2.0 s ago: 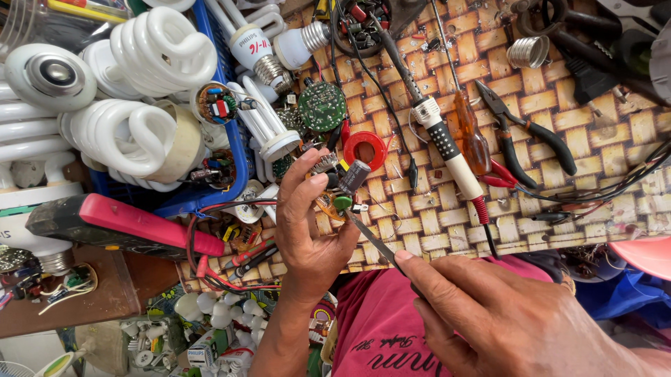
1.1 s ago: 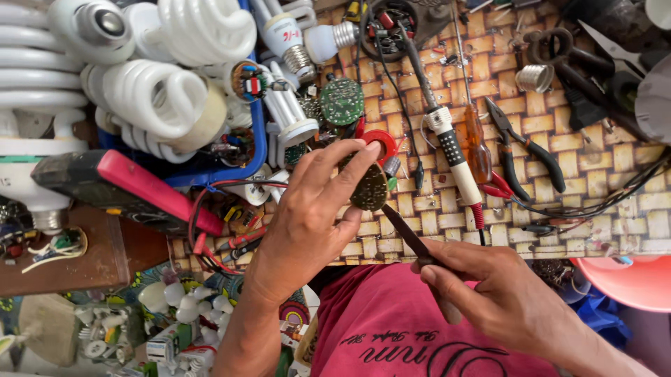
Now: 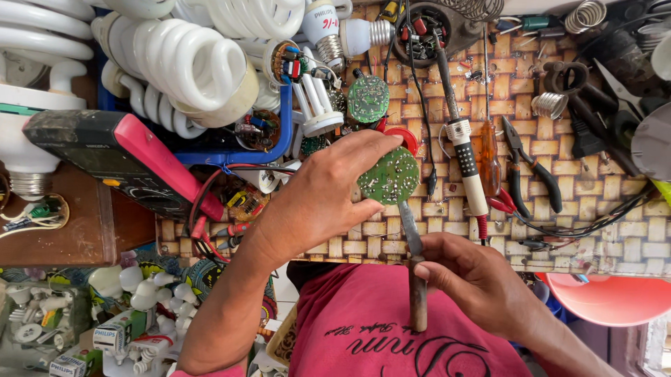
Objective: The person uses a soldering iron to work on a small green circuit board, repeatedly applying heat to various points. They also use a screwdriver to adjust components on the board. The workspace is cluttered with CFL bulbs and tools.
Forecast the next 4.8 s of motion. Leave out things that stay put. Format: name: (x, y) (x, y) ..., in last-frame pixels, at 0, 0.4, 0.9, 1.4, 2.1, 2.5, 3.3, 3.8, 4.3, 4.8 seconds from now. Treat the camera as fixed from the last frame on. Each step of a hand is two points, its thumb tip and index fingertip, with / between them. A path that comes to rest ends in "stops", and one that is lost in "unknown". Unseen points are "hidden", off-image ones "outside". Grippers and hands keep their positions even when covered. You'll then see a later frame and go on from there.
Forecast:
round green circuit board with components: (389, 175) (396, 178) (400, 182) (399, 183) (406, 185) (402, 184) (399, 186) (402, 186) (408, 186) (398, 168)
soldering iron with black and white handle: (458, 131) (458, 131) (459, 133) (552, 211) (540, 240) (531, 242) (513, 251) (510, 255) (512, 254) (533, 213)
left hand: (373, 205)/(400, 139) (381, 212)/(407, 141) (390, 217)/(399, 167) (383, 216)/(384, 178) (389, 218)/(392, 186) (386, 218)/(386, 189) (384, 217)/(378, 197) (380, 216)/(380, 199) (393, 221)/(403, 193) (395, 204)/(395, 166)
right hand: (419, 269)/(403, 253) (440, 266)/(439, 245) (450, 158)/(476, 149) (539, 234)/(556, 203) (523, 249)/(548, 227) (518, 250)/(539, 229) (501, 259)/(525, 244) (504, 267)/(528, 247) (505, 266)/(529, 248) (529, 236)/(543, 213)

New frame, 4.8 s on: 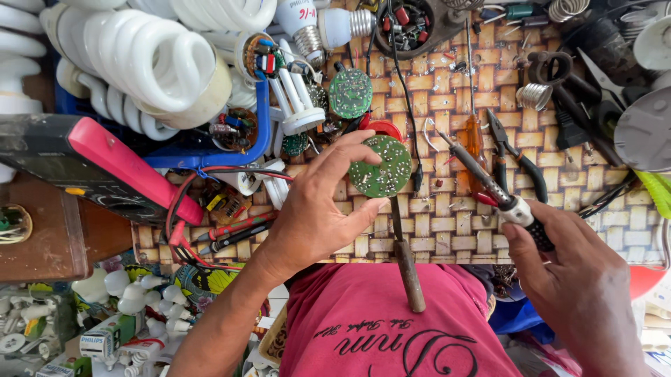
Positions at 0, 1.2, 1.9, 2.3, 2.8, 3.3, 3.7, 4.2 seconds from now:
round green circuit board with components: (380, 167) (384, 165) (377, 173) (369, 172) (367, 169) (370, 167) (354, 163) (350, 160)
knife with wooden handle: (404, 251) (447, 233) (441, 234) (460, 233) (465, 190) (479, 207) (433, 253) (408, 240)
soldering iron with black and white handle: (517, 210) (483, 174) (461, 136) stops
left hand: (378, 204)/(376, 165) (359, 191)/(369, 152) (372, 208)/(376, 143) (374, 212)/(364, 142) (371, 212)/(355, 139) (381, 210)/(359, 135) (376, 200)/(340, 134) (370, 195)/(338, 132)
right hand: (514, 231)/(528, 207) (485, 191)/(502, 155) (423, 240)/(450, 232) (455, 244)/(466, 223) (451, 203)/(479, 183) (455, 234)/(477, 207) (426, 269)/(423, 217) (414, 272)/(406, 224)

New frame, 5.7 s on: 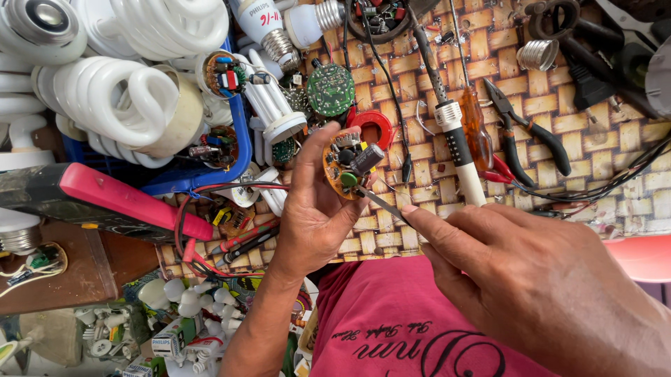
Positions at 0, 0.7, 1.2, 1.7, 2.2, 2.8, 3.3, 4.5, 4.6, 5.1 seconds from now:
round green circuit board with components: (349, 164) (351, 165) (352, 167) (345, 170) (342, 160) (350, 161) (363, 181) (341, 165) stops
knife with wooden handle: (409, 222) (410, 223) (408, 225) (398, 233) (392, 224) (407, 246) (404, 262) (420, 253) (419, 252) (397, 242)
left hand: (368, 199)/(332, 128) (372, 199)/(342, 134) (370, 196)/(343, 138) (363, 195)/(329, 140) (361, 186)/(329, 132) (355, 197)/(343, 117) (368, 221)/(354, 143) (361, 202)/(321, 140) (365, 201)/(324, 138) (368, 197)/(332, 135)
right hand: (432, 259)/(407, 214) (434, 258)/(410, 214) (431, 267)/(409, 211) (414, 276)/(399, 224) (405, 266)/(392, 214) (402, 269)/(395, 218) (402, 281)/(399, 272) (416, 273)/(409, 228) (417, 277)/(406, 229) (411, 284)/(396, 229)

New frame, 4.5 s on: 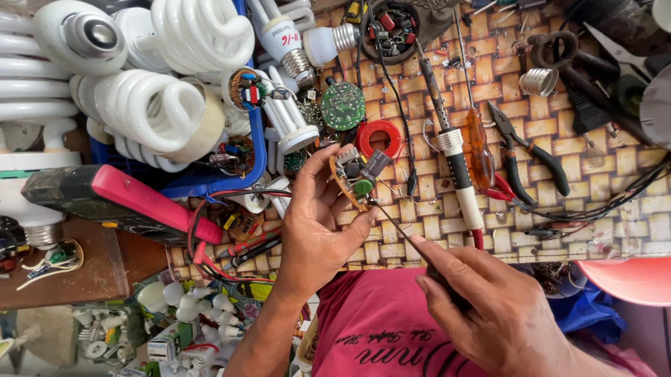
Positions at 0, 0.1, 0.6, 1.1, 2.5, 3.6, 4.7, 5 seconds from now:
round green circuit board with components: (354, 177) (354, 178) (358, 178) (363, 181) (370, 187) (378, 199) (374, 202) (373, 205)
knife with wooden handle: (428, 264) (427, 263) (406, 253) (405, 254) (413, 248) (402, 286) (394, 291) (393, 294)
soldering iron with black and white handle: (450, 141) (450, 141) (450, 141) (450, 141) (450, 141) (450, 141) (545, 216) (544, 244)
left hand: (372, 213)/(337, 152) (376, 212)/(340, 150) (379, 208)/(348, 148) (381, 213)/(350, 151) (380, 221)/(356, 152) (364, 226)/(384, 164) (370, 237)/(381, 169) (373, 241)/(379, 172)
right hand: (423, 283)/(418, 239) (424, 287)/(415, 241) (417, 294)/(406, 240) (419, 295)/(408, 241) (428, 296)/(410, 236) (402, 281)/(406, 294) (549, 248)/(557, 213) (538, 261)/(552, 226)

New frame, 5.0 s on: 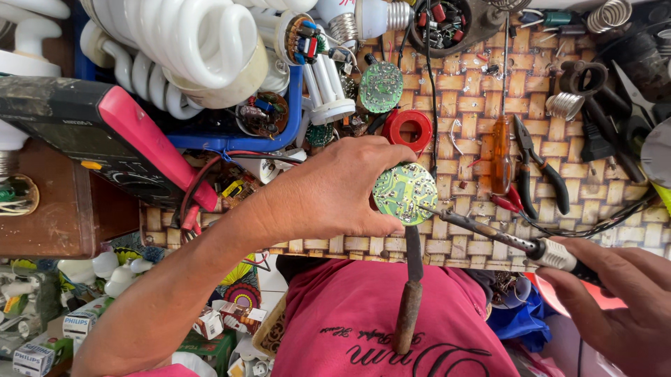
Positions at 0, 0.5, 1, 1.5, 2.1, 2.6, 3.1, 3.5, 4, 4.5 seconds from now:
round green circuit board with components: (405, 194) (403, 197) (401, 198) (403, 200) (403, 192) (410, 192) (400, 178) (393, 177) (396, 171) (402, 167)
knife with wooden handle: (414, 285) (411, 286) (411, 287) (410, 289) (410, 283) (413, 283) (422, 273) (426, 271) (437, 260) (456, 233)
soldering iron with black and white handle: (553, 254) (545, 256) (542, 257) (539, 255) (527, 252) (524, 253) (540, 208) (480, 135) (479, 141) (479, 141)
left hand: (399, 229)/(416, 161) (397, 229)/(416, 165) (390, 227)/(415, 163) (388, 232)/(420, 164) (380, 218)/(419, 161) (383, 223)/(426, 164) (385, 210)/(407, 144) (383, 206)/(394, 144) (401, 209)/(390, 143) (413, 206)/(401, 139)
right hand: (545, 270)/(563, 240) (538, 277)/(554, 244) (532, 278)/(552, 245) (531, 278)/(554, 242) (522, 269)/(543, 242) (520, 268)/(543, 246) (548, 235)/(553, 215) (479, 152)/(508, 122) (417, 250)/(437, 271) (438, 247)/(436, 221)

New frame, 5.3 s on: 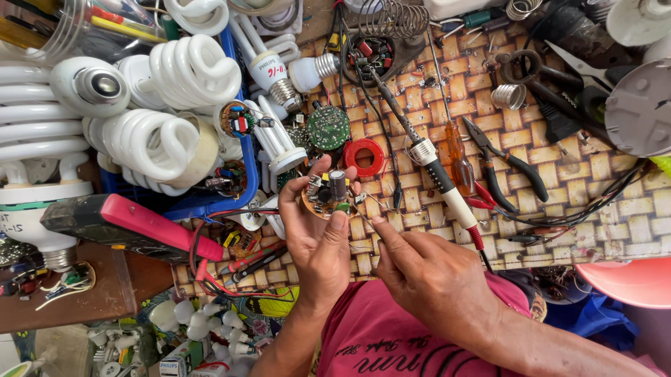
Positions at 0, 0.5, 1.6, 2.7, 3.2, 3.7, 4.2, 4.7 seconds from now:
round green circuit board with components: (329, 195) (313, 197) (367, 232) (392, 228) (385, 225) (381, 230) (381, 232) (390, 244)
knife with wooden handle: (375, 229) (384, 229) (500, 178) stops
left hand: (340, 216)/(309, 182) (327, 216)/(292, 186) (335, 238)/(372, 194) (366, 258)/(375, 244) (365, 247)/(371, 239) (367, 248)/(372, 242) (373, 245)/(377, 237) (371, 241)/(375, 223)
right hand: (384, 243)/(375, 218) (388, 250)/(380, 220) (389, 260)/(397, 244) (428, 268)/(421, 251) (419, 259)/(410, 243) (413, 252)/(405, 241) (399, 242)/(401, 231) (397, 235)/(394, 216)

